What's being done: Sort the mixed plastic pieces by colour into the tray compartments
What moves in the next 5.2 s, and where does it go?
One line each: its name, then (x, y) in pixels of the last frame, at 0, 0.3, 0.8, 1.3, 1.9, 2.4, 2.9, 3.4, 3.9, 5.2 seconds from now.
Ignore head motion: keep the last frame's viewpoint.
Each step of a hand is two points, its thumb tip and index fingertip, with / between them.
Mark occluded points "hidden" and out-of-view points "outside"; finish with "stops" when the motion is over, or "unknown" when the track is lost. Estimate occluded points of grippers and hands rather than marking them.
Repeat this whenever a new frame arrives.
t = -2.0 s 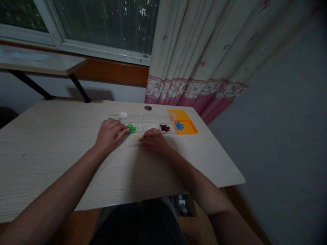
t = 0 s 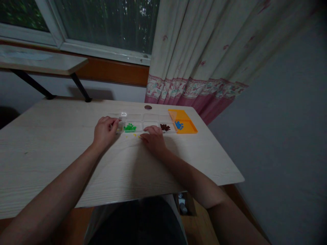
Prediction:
left hand: (118, 122)/(120, 122) (114, 121)/(113, 126) (116, 122)/(114, 125) (136, 136)/(135, 138) (118, 123)/(116, 124) (134, 132)/(136, 136) (134, 130)/(134, 134) (117, 121)/(116, 121) (115, 121)/(112, 125) (121, 123)/(123, 124)
right hand: (141, 138)/(141, 137) (142, 137)/(142, 139) (144, 136)/(143, 137) (138, 138)/(137, 137) (140, 138)/(140, 139) (140, 133)/(140, 133) (138, 137)/(134, 131) (140, 138)/(138, 137) (141, 137)/(140, 138) (136, 138)/(137, 135)

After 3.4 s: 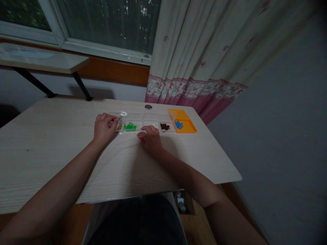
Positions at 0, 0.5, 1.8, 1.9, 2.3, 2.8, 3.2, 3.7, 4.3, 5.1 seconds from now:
left hand: (118, 120)/(117, 120) (116, 120)/(113, 124) (122, 122)/(124, 123) (120, 121)/(121, 120) (116, 120)/(118, 118) (139, 133)/(140, 138) (138, 131)/(137, 134) (116, 117)/(114, 118) (117, 119)/(116, 120) (137, 130)/(138, 136)
right hand: (140, 137)/(138, 136) (141, 136)/(140, 137) (137, 137)/(138, 134) (137, 138)/(138, 136) (139, 136)/(140, 136) (141, 131)/(141, 131) (141, 134)/(137, 131) (127, 150)/(127, 135) (136, 139)/(137, 138) (139, 135)/(134, 130)

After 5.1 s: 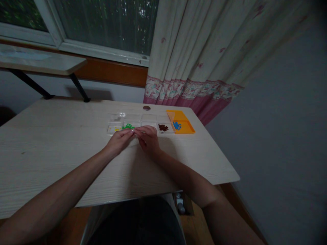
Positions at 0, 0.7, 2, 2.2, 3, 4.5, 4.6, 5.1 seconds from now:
left hand: (135, 131)/(137, 137) (115, 121)/(115, 121) (115, 120)/(116, 121) (114, 121)/(116, 119) (132, 135)/(135, 134) (134, 138)/(138, 137) stops
right hand: (137, 136)/(132, 132) (136, 139)/(136, 138) (154, 126)/(150, 123) (158, 123)/(154, 120) (153, 144)/(148, 143) (157, 124)/(156, 124) (156, 125)/(155, 125) (152, 136)/(151, 137)

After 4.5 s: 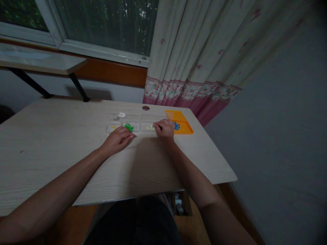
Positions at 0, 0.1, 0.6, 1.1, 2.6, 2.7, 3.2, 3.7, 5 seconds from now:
left hand: (132, 138)/(136, 137) (132, 138)/(137, 137) (133, 138)/(136, 138) (133, 138)/(136, 137) (143, 136)/(142, 135) (143, 136)/(141, 135) (142, 131)/(140, 131) (142, 127)/(141, 127) (147, 142)/(147, 142)
right hand: (155, 124)/(155, 124) (155, 125)/(154, 125) (151, 136)/(149, 137) (149, 139)/(148, 139) (152, 126)/(150, 126) (151, 127)/(150, 127) (146, 135)/(146, 135) (150, 128)/(149, 128) (152, 130)/(151, 131)

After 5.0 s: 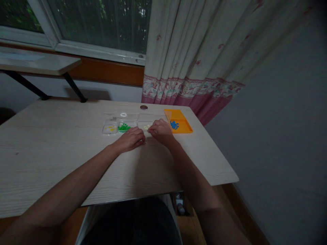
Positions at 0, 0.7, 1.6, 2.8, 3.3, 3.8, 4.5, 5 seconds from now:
left hand: (144, 142)/(144, 142) (142, 127)/(139, 128) (141, 131)/(141, 131) (143, 134)/(141, 134) (140, 126)/(139, 127) (137, 124)/(138, 123) (108, 119)/(113, 111) (111, 127)/(115, 122)
right hand: (150, 130)/(149, 131) (150, 135)/(148, 135) (147, 126)/(147, 125) (149, 142)/(147, 142) (148, 141)/(146, 141) (150, 126)/(149, 127) (150, 114)/(147, 105) (149, 117)/(146, 114)

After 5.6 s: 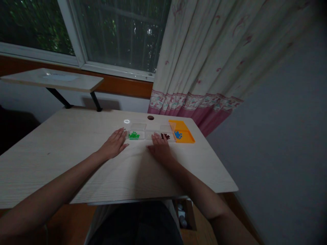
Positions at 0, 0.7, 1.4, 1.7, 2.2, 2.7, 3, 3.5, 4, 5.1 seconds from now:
orange hinged box of blue pieces: (181, 132) (181, 132) (181, 132) (181, 132) (181, 132) (181, 132) (182, 132) (184, 131) (182, 136) (178, 138)
left hand: (128, 144)/(127, 132) (129, 138)/(127, 126) (136, 133)/(140, 129) (140, 142)/(140, 134) (141, 143)/(141, 134) (140, 143)/(141, 134) (140, 143)/(141, 134) (139, 143)/(141, 134) (139, 143)/(141, 134) (139, 142)/(137, 130)
right hand: (149, 145)/(152, 136) (148, 144)/(151, 135) (170, 128)/(168, 123) (170, 140)/(168, 135) (170, 144)/(167, 138) (181, 128)/(180, 126) (186, 128)/(187, 129) (191, 129)/(190, 128) (184, 136)/(186, 131) (171, 135)/(171, 124)

